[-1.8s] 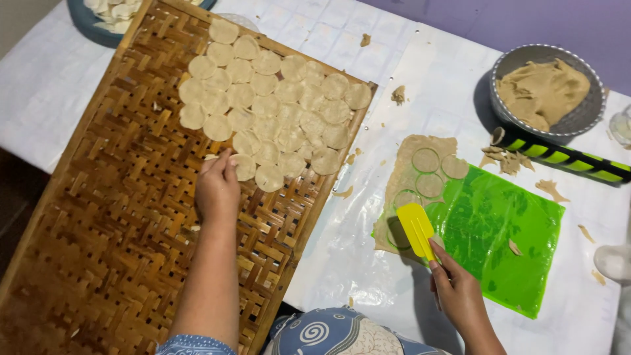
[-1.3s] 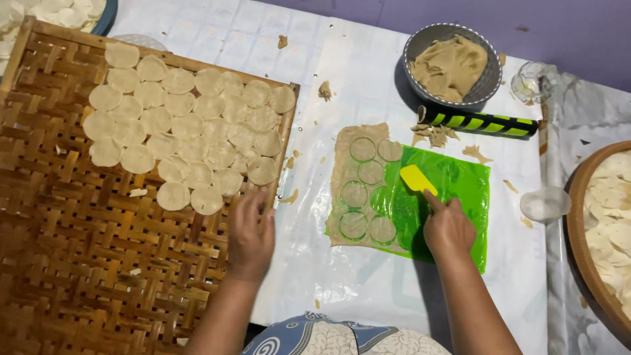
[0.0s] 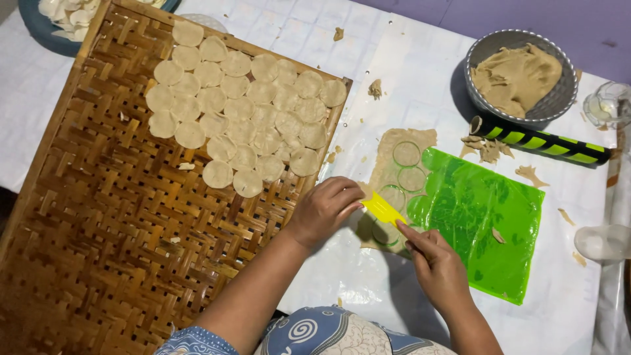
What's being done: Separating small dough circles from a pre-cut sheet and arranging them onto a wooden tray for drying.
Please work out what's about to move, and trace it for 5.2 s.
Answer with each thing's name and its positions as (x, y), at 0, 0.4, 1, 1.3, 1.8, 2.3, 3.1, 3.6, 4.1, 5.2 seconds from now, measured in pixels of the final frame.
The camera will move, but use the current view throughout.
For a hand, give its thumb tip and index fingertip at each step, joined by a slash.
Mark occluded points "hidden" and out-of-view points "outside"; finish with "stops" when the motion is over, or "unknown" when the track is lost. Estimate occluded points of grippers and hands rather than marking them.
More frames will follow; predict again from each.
yellow plastic spatula: (386, 212) (378, 219) (382, 216) (391, 217) (467, 204) (445, 169) (406, 156) (386, 222) (394, 261) (557, 199)
small dough circle: (364, 191) (334, 192) (214, 156) (205, 158) (206, 155) stops
dough sheet trimming: (386, 167) (386, 167) (386, 167) (386, 167) (386, 167) (386, 167) (383, 157) (362, 206) (362, 244) (494, 172)
left hand: (358, 202)/(361, 193) (322, 192)/(325, 182) (197, 157)/(198, 149) (188, 160)/(190, 151) (239, 156)/(226, 138) (357, 218)/(358, 206) (349, 212)/(351, 201) (330, 209)/(335, 191) (335, 211)/(345, 194) (335, 211)/(346, 197)
right hand: (414, 252)/(398, 225) (405, 254)/(394, 231) (408, 252)/(399, 230) (416, 255)/(409, 233) (484, 241)/(475, 220) (462, 197)/(455, 181) (426, 182)/(412, 166) (412, 248)/(392, 230) (434, 294)/(404, 269) (567, 233)/(578, 208)

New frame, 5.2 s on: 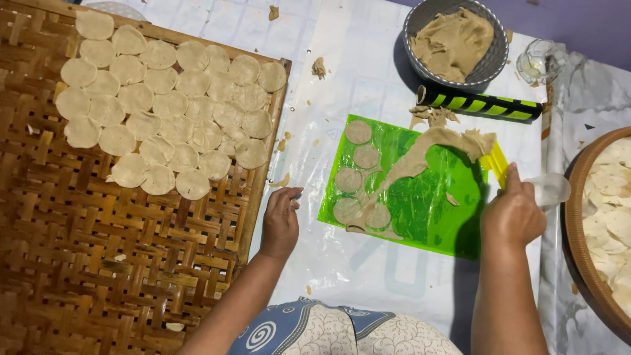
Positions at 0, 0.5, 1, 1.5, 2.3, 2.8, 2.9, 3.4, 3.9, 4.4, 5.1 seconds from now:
yellow plastic spatula: (495, 162) (418, 203) (432, 208) (414, 214) (418, 244) (377, 198) (376, 196) (379, 198) (432, 169) (401, 223) (405, 237)
dough sheet trimming: (439, 143) (420, 145) (420, 145) (420, 145) (420, 145) (420, 145) (420, 145) (420, 145) (435, 136) (440, 139) (440, 139)
left hand: (292, 205)/(302, 190) (350, 231)/(350, 218) (350, 202)/(352, 194) (344, 212)/(342, 207) (397, 138)/(413, 105) (312, 181)/(318, 167) (310, 184)/(315, 172) (314, 185)/(316, 178) stops
right hand: (506, 191)/(512, 168) (433, 239)/(440, 212) (445, 247)/(452, 220) (435, 247)/(437, 219) (447, 271)/(441, 247) (400, 220)/(395, 203) (396, 222)/(393, 203) (398, 225)/(393, 210) (450, 190)/(440, 185) (404, 249)/(408, 243) (429, 263)/(419, 243)

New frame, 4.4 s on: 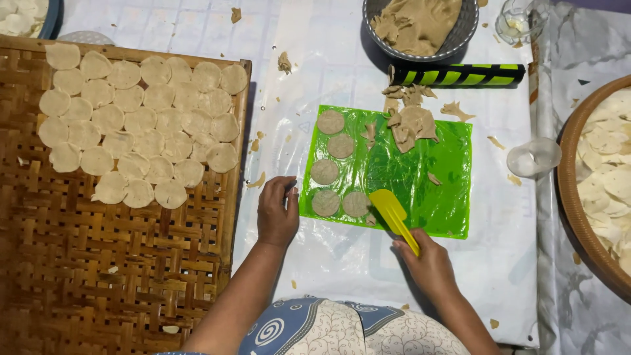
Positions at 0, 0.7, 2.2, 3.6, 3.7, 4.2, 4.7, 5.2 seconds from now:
yellow plastic spatula: (393, 217) (397, 231) (380, 197) (341, 234) (338, 235) (337, 231) (372, 203) (377, 202)
small dough circle: (356, 204) (356, 204) (356, 204) (328, 213) (326, 212) (314, 205) (239, 193) (222, 184)
tiny dough scrap: (371, 218) (372, 220) (406, 177) stops
left hand: (294, 193)/(294, 181) (296, 192)/(298, 181) (296, 187)/(300, 181) (304, 195)/(325, 205) (305, 199)/(322, 205) (301, 208)/(309, 197) (227, 184)/(236, 178) (211, 178)/(214, 167)
right hand: (397, 244)/(402, 236) (424, 256)/(412, 236) (394, 223)/(395, 230) (380, 245)/(362, 228) (378, 246)/(359, 229) (378, 248)/(364, 230) (400, 237)/(394, 215) (403, 236)/(399, 214)

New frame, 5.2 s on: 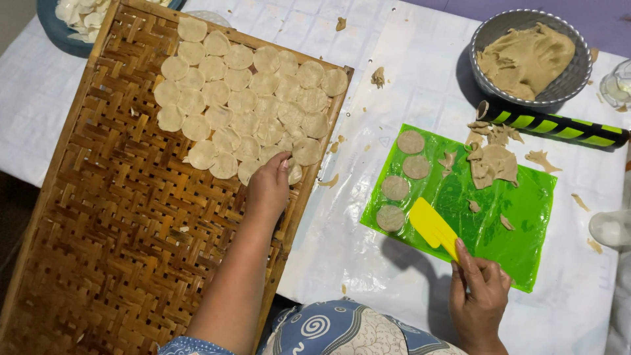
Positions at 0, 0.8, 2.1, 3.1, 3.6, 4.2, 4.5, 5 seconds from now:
yellow plastic spatula: (436, 227) (451, 182) (366, 241) (424, 210) (455, 172) (447, 162) (441, 161) (408, 179)
small dough circle: (416, 167) (416, 167) (354, 216) (274, 196) stops
small dough circle: (411, 142) (411, 142) (411, 142) (411, 142) (411, 142) (411, 142) (422, 150) (406, 157)
left hand: (284, 165)/(287, 156) (340, 196)/(336, 175) (343, 215)/(351, 212) (269, 190)/(272, 183) (258, 188)/(255, 171) (371, 186)/(378, 173) (391, 147)/(398, 150) (368, 144)/(394, 152)
right hand: (455, 267)/(458, 244) (454, 216)/(459, 194) (405, 271)/(386, 255) (446, 262)/(438, 238) (459, 206)/(463, 187) (447, 195)/(454, 172) (442, 197)/(447, 173) (424, 226)/(414, 196)

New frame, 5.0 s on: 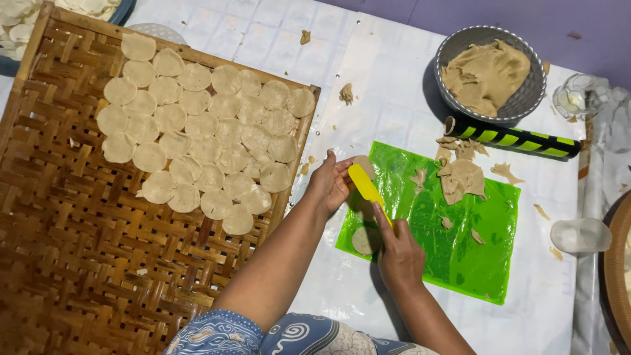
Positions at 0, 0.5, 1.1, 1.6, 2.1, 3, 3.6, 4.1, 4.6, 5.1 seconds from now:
yellow plastic spatula: (367, 187) (387, 193) (396, 198) (406, 199) (386, 206) (378, 215) (390, 206) (388, 209) (394, 209) (405, 220)
small dough circle: (363, 167) (280, 209) (209, 226) (202, 228) (210, 231) stops
small dough circle: (360, 206) (360, 206) (360, 206) (360, 206) (360, 206) (342, 211) (177, 218) (141, 176) (130, 172) (130, 175)
left hand: (327, 152)/(354, 158) (242, 194)/(277, 193) (174, 216)/(204, 211) (176, 220)/(171, 207) (257, 218)/(263, 205) (306, 199)/(335, 206) (140, 211)/(170, 208) (103, 159)/(134, 167) (95, 156)/(114, 163) (171, 181)/(177, 170)
right hand: (385, 233)/(374, 205) (404, 248)/(398, 218) (412, 254)/(405, 223) (415, 253)/(414, 223) (399, 239)/(398, 217) (400, 269)/(391, 243) (410, 260)/(402, 233) (410, 264)/(401, 236) (416, 265)/(408, 235) (416, 265)/(419, 243)

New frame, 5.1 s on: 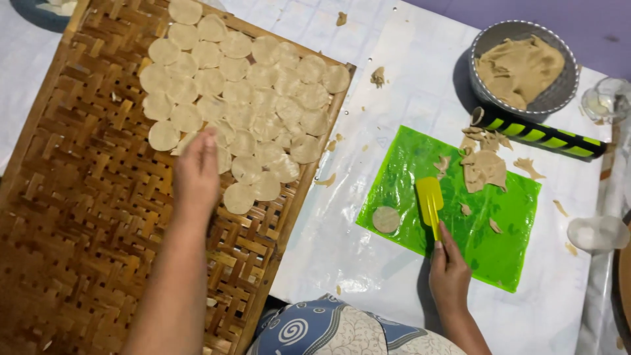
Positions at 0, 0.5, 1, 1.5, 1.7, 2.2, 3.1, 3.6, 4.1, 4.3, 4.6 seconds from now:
yellow plastic spatula: (430, 203) (409, 216) (371, 226) (422, 211) (415, 208) (410, 209) (513, 220) (507, 177) (506, 153) (497, 148) (491, 168)
small dough circle: (385, 219) (385, 219) (375, 211) (308, 183) (197, 147) (152, 125) (133, 128) (133, 128) hidden hidden hidden
dough sheet trimming: (484, 171) (484, 171) (484, 171) (484, 171) (484, 171) (484, 171) (484, 171) (489, 167) (460, 166) (460, 165) (466, 166)
left hand: (210, 141)/(214, 132) (350, 198)/(365, 208) (335, 197)/(366, 207) (262, 168)/(296, 175) (138, 144)/(182, 141) (94, 101)/(137, 119) (287, 168)/(284, 143) (404, 191)/(397, 173) (448, 124)/(455, 117) (453, 127)/(465, 122) (441, 168)/(461, 162)
right hand: (438, 247)/(443, 226) (420, 259)/(422, 238) (406, 276)/(390, 247) (437, 274)/(435, 242) (433, 270)/(428, 239) (430, 269)/(424, 239) (489, 261)/(508, 240) (528, 221)/(522, 197) (521, 176)/(513, 163) (517, 171)/(506, 154) (527, 210)/(512, 184)

